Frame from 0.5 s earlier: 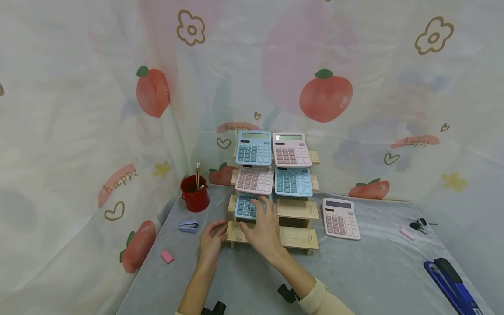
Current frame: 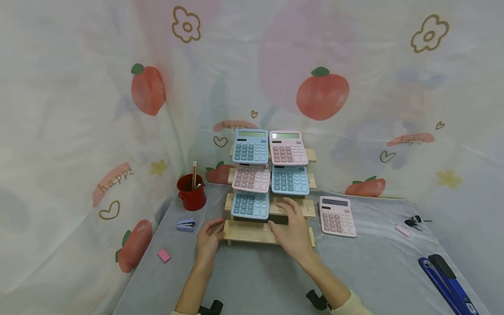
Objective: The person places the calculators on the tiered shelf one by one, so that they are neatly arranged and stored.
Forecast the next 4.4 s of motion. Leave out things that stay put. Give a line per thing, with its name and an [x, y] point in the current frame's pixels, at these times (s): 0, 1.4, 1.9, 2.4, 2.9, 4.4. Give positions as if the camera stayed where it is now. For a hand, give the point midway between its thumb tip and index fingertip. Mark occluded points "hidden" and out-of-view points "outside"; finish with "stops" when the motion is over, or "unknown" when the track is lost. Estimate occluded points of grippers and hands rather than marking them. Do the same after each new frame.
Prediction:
right hand: [275, 215] [336, 223] [335, 220] [339, 216] [335, 220] unknown

